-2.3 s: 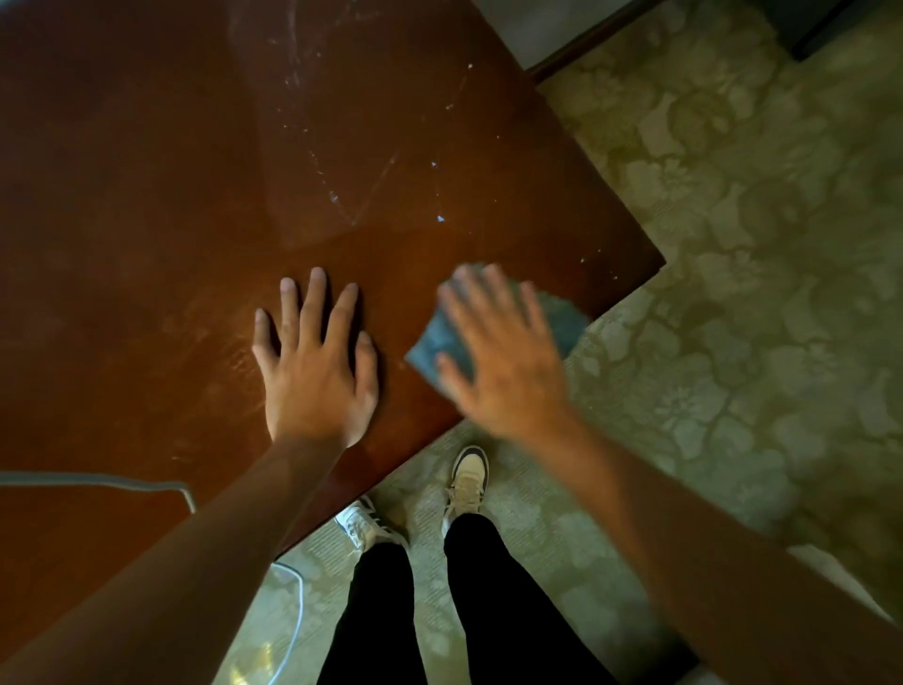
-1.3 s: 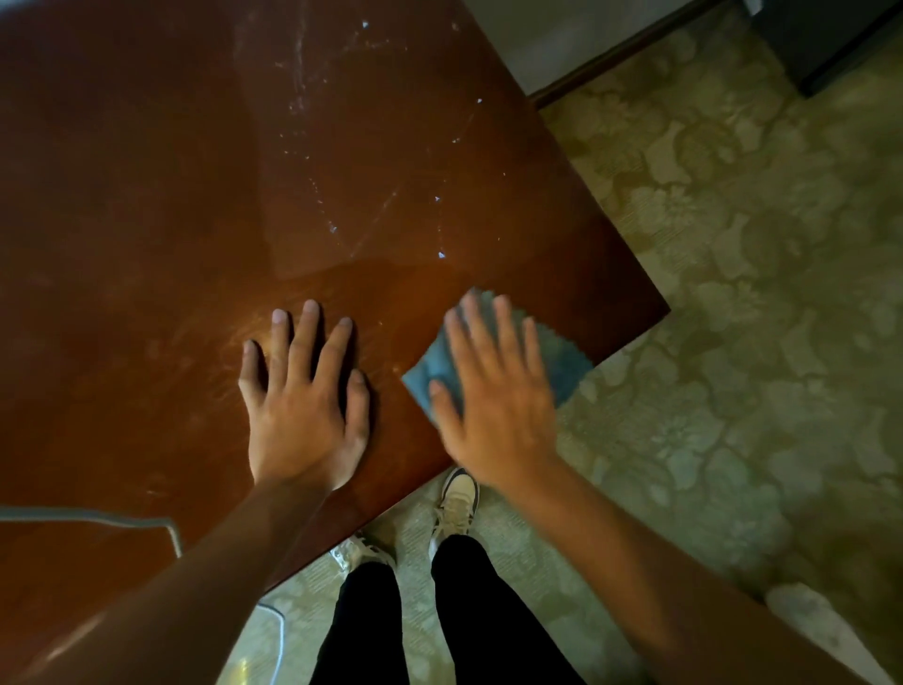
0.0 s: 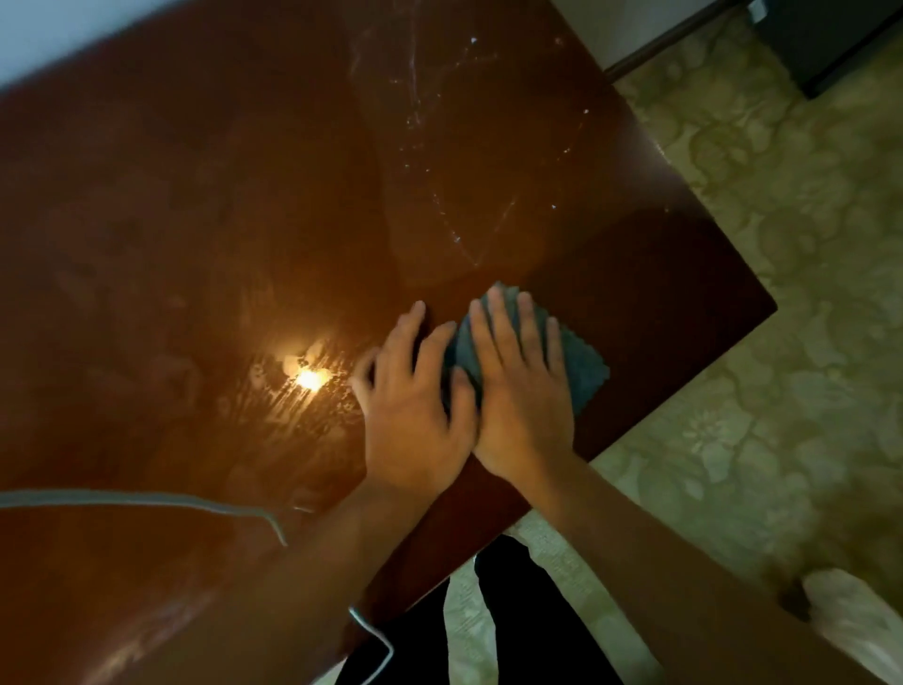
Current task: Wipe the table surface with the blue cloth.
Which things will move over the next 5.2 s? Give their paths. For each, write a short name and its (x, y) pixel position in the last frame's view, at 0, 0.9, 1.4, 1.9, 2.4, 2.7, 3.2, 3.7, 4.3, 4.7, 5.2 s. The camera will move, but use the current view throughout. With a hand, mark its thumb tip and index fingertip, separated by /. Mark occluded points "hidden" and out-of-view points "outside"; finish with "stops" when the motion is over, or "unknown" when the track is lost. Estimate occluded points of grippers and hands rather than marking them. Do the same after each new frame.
blue cloth: (519, 359) (564, 261) (527, 249) (436, 283) (598, 228) (566, 240) (518, 249) (541, 199) (566, 164) (535, 194) (428, 211)
left hand: (458, 364)/(448, 322) (353, 288)/(339, 237) (353, 289)/(340, 239) (349, 288)/(338, 240) (430, 265)/(401, 218) (424, 262)/(387, 221) (421, 265)/(387, 226) (424, 263)/(389, 225) (420, 260)/(396, 228) (307, 196)/(284, 154) (303, 197)/(280, 153)
right hand: (458, 371)/(485, 305) (512, 249)/(548, 202) (473, 248)/(496, 192) (369, 302)/(378, 243) (540, 224)/(566, 172) (515, 254)/(515, 196) (457, 271)/(462, 210) (485, 201)/(498, 149) (508, 154)/(537, 105) (476, 190)/(500, 138) (374, 222)/(387, 167)

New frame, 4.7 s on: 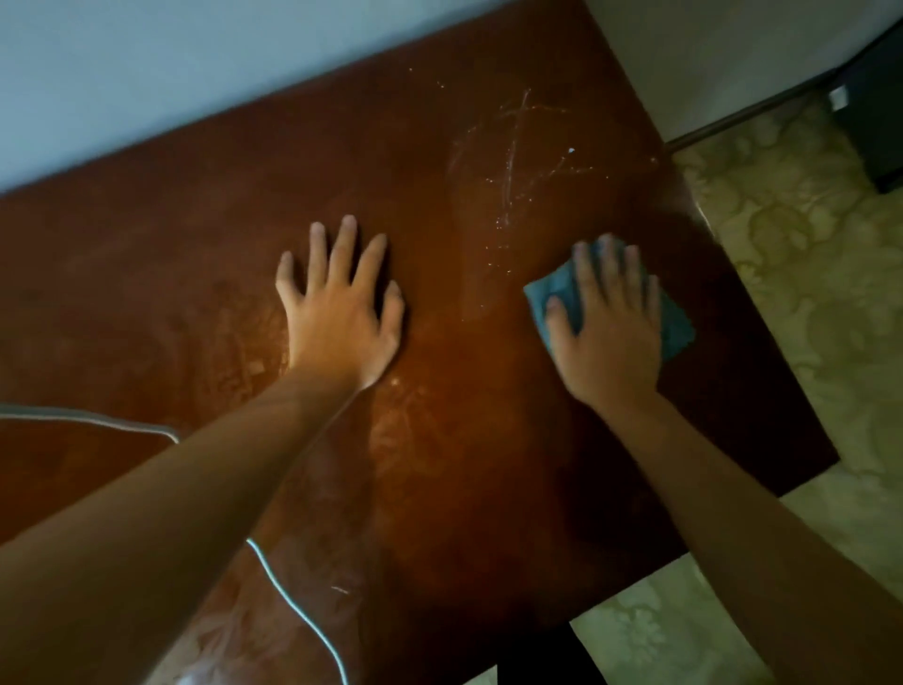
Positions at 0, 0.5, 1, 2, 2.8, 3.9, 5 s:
blue cloth: (610, 309) (503, 310) (480, 296) (617, 219) (514, 225) (616, 141) (509, 119)
left hand: (392, 282)/(375, 236) (388, 282)/(372, 234) (390, 285)/(373, 238) (387, 284)/(372, 236) (397, 232)/(374, 190) stops
right hand: (552, 298)/(582, 247) (450, 314)/(468, 259) (421, 298)/(446, 248) (567, 190)/(609, 153) (458, 220)/(484, 170) (570, 115)/(605, 79) (458, 114)/(477, 66)

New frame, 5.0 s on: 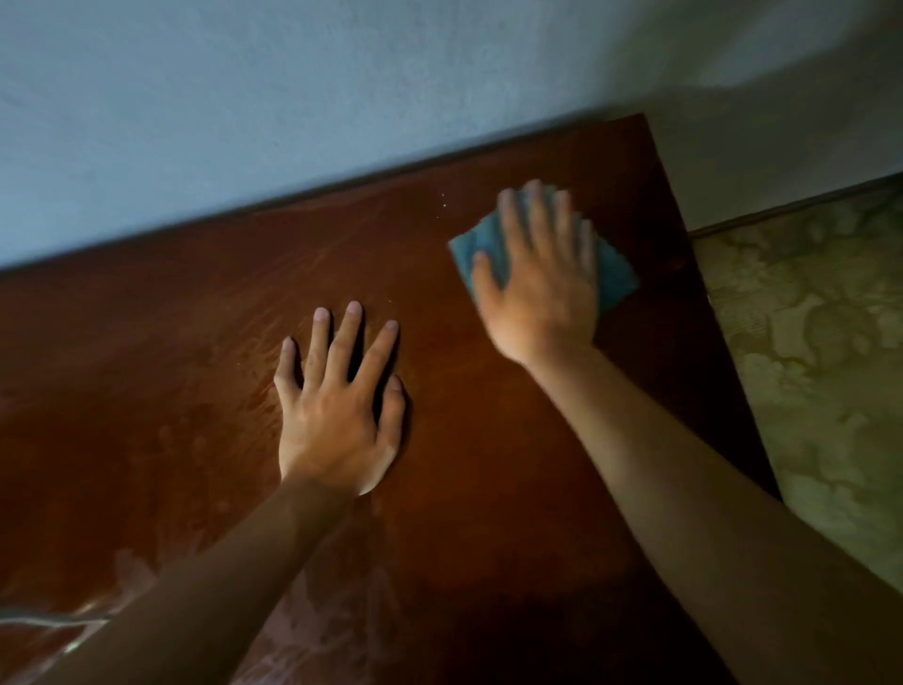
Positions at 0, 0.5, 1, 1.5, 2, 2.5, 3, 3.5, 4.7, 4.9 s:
blue cloth: (543, 261) (488, 253) (596, 203) (618, 185) (323, 228) (578, 182) (601, 435) (615, 288) (439, 398) (341, 584)
left hand: (391, 377)/(382, 323) (392, 378)/(383, 324) (392, 378)/(383, 324) (393, 377)/(386, 324) (390, 376)/(381, 323) (392, 375)/(383, 322) (393, 376)/(388, 324) (502, 569)/(496, 501) outside/(298, 621) outside/(220, 634)
right hand: (486, 251)/(517, 196) (424, 253)/(451, 194) (540, 176)/(583, 131) (568, 158)/(603, 114) (266, 240)/(256, 202) (525, 186)/(522, 139) (540, 445)/(552, 376) (559, 294)/(570, 237) (372, 413)/(382, 341) (286, 628)/(268, 550)

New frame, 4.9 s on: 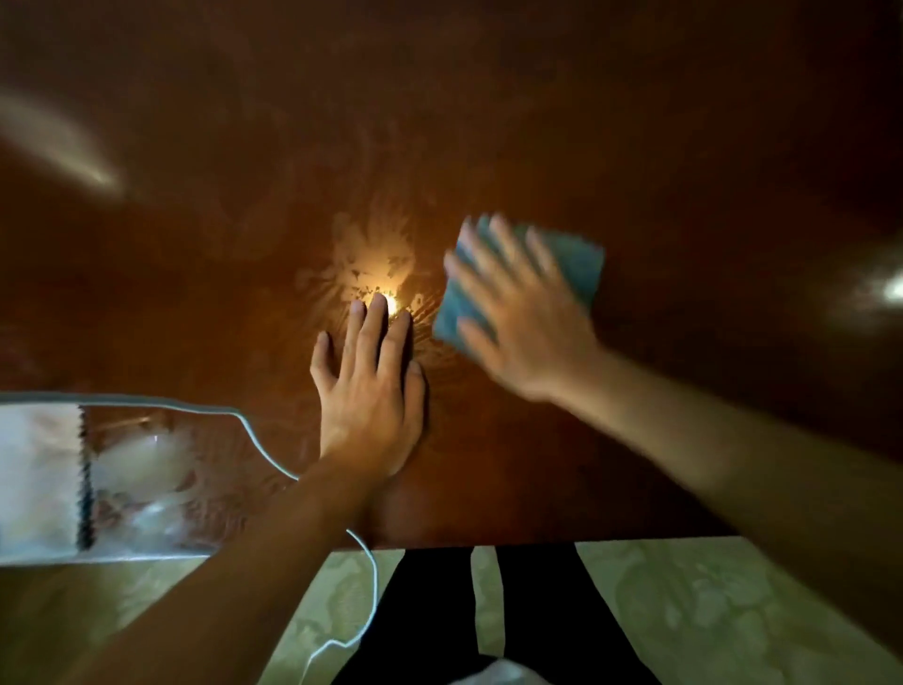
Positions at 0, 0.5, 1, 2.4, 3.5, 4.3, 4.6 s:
blue cloth: (519, 291) (537, 162) (459, 346) (399, 241) (249, 321) (169, 343) (140, 258)
left hand: (413, 362)/(399, 317) (412, 366)/(401, 313) (348, 368)/(338, 323) (283, 324)/(261, 288) (86, 407)/(61, 351) (88, 414)/(65, 360) (75, 414)/(64, 368)
right hand: (464, 316)/(460, 251) (480, 177)/(495, 110) (406, 386)/(385, 321) (346, 278)/(330, 215) (183, 352)/(184, 286) (106, 374)/(94, 310) (82, 294)/(66, 233)

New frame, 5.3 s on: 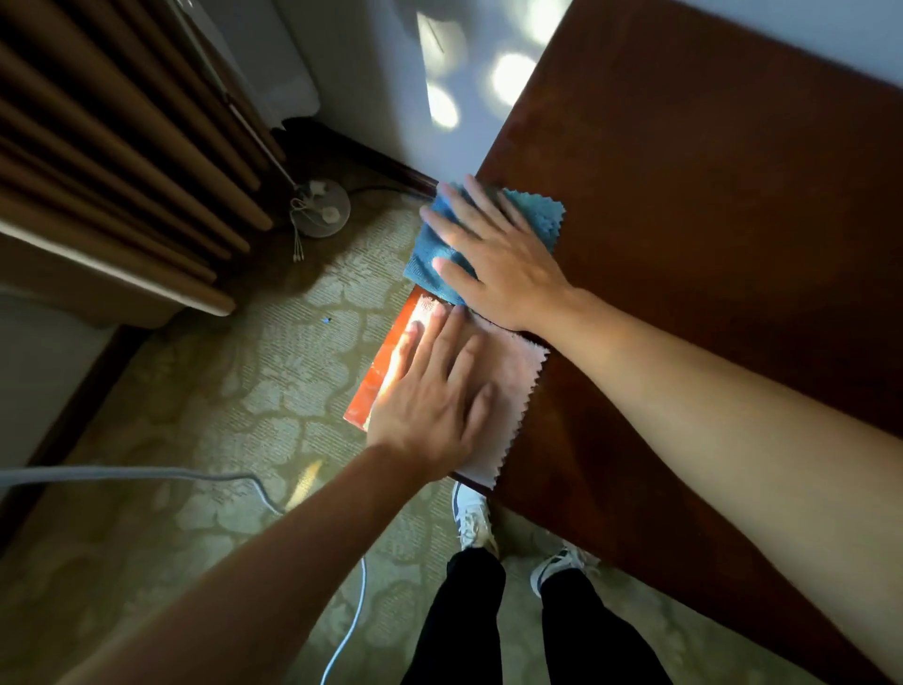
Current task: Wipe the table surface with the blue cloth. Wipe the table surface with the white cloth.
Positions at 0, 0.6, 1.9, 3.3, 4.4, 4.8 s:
white cloth: (459, 388) (610, 419) (616, 308) (618, 355) (618, 93) (580, 73)
left hand: (488, 383)/(468, 330) (636, 437)/(629, 359) (492, 355)/(483, 298) (492, 327)/(479, 289) (522, 202)/(472, 179) (519, 207)/(468, 181)
right hand: (441, 259)/(432, 207) (626, 417)/(616, 378) (554, 311)/(583, 248) (551, 371)/(564, 298) (546, 103)/(590, 46) (517, 87)/(542, 33)

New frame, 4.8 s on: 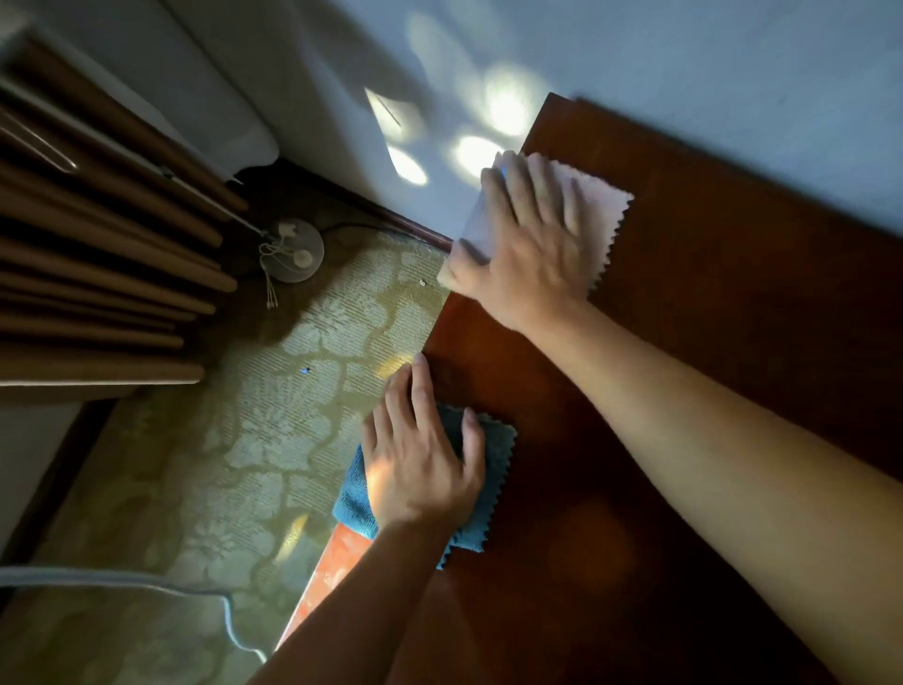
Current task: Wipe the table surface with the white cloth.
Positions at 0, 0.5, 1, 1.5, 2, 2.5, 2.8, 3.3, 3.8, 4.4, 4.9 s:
blue cloth: (426, 483) (425, 480) (424, 480) (424, 478) (423, 478) (420, 477) (419, 474) (416, 465) (419, 447) (424, 455) (420, 456)
white cloth: (536, 237) (548, 266) (537, 277) (593, 303) (679, 220) (693, 302) (648, 368) (638, 401) (525, 668) (521, 665) outside
left hand: (464, 407)/(410, 361) (464, 406)/(409, 364) (465, 407)/(409, 362) (465, 409)/(410, 361) (464, 408)/(409, 360) (467, 409)/(410, 360) (468, 409)/(413, 359) (466, 408)/(412, 356) (475, 425)/(456, 360) (527, 490)/(545, 434) (529, 495)/(543, 433)
right hand: (464, 247)/(494, 173) (484, 287)/(503, 205) (474, 303)/(486, 222) (525, 316)/(558, 239) (608, 215)/(649, 151) (623, 303)/(649, 238) (578, 373)/(615, 305) (574, 403)/(599, 334) (457, 659)/(489, 588) (459, 645)/(507, 587) (496, 652)/(553, 603)

